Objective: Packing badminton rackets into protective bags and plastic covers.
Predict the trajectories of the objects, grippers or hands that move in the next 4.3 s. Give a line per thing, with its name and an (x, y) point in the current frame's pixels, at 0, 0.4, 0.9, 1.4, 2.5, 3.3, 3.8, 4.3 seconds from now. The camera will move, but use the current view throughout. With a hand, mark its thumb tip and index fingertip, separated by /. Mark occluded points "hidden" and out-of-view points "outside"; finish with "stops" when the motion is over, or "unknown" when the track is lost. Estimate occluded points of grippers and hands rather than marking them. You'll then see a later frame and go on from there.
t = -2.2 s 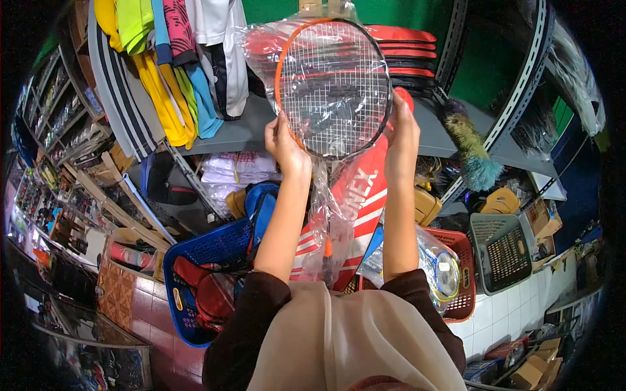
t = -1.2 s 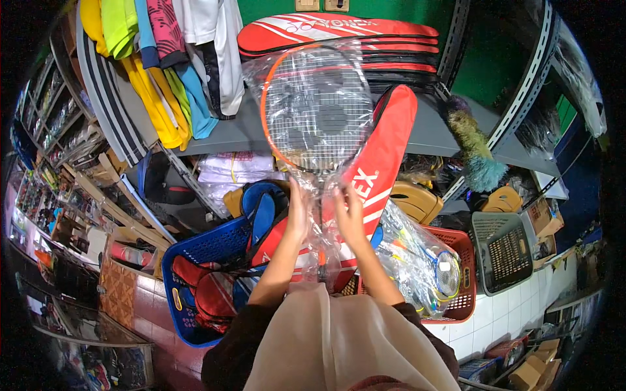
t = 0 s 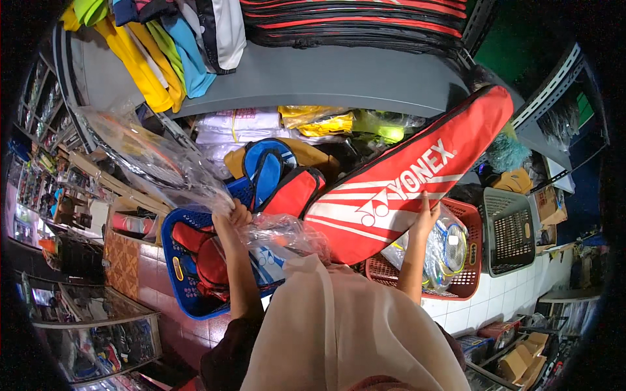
orange and black badminton racket in clear plastic sleeve: (201, 191) (205, 176) (217, 164) (308, 93) (366, 50) (358, 40) (353, 36) (352, 33)
red Yonex racket bag: (406, 181) (337, 177) (317, 194) (281, 229) stops
left hand: (222, 198)/(232, 209) (226, 192)/(235, 201) (243, 190)/(250, 196) (310, 117)/(319, 129) (352, 193)/(322, 160) (345, 208)/(337, 187) (338, 192)/(328, 192) (339, 215)/(335, 202)
right hand: (426, 192)/(426, 189) (331, 213)/(333, 207) (332, 210)/(336, 201) (323, 219)/(332, 196) (359, 196)/(356, 186) (360, 149)/(343, 151) (352, 190)/(348, 186) (343, 193)/(349, 170)

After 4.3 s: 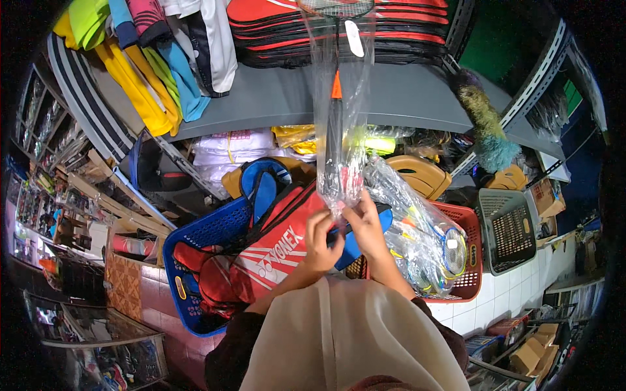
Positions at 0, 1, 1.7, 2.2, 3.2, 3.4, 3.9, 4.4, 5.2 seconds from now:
left hand: (336, 228)/(331, 215) (342, 210)/(345, 179) (323, 190)/(312, 191) (332, 203)/(327, 198) (330, 201)/(325, 192) (327, 198)/(320, 190) (312, 190)/(304, 200) (322, 200)/(327, 199) (337, 186)/(336, 169)
right hand: (338, 207)/(342, 184) (342, 209)/(334, 202) (334, 211)/(328, 191) (340, 195)/(350, 187) (339, 197)/(345, 193) (337, 200)/(344, 198) (325, 211)/(323, 196) (333, 202)/(330, 190) (349, 192)/(351, 174)

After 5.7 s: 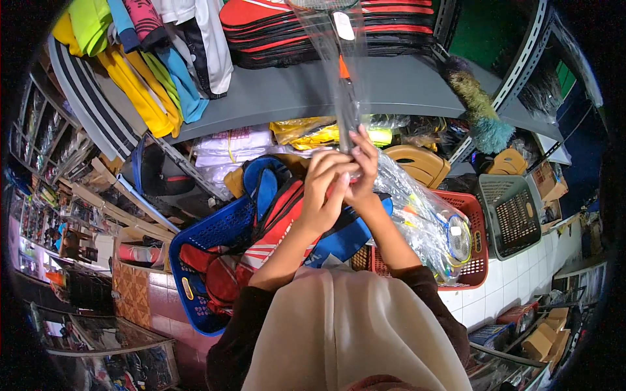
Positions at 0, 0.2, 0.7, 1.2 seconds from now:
orange and black badminton racket in clear plastic sleeve: (338, 41) (343, 36) (452, 29) (387, 56)
red Yonex racket bag: (279, 235) (279, 235) (297, 229) (294, 245)
left hand: (348, 176)/(352, 166) (331, 181)/(336, 152) (295, 186)/(288, 178) (285, 175)/(275, 170)
right hand: (332, 167)/(350, 151) (355, 152)/(371, 145) (554, 171)/(546, 167) (556, 209)/(549, 208)

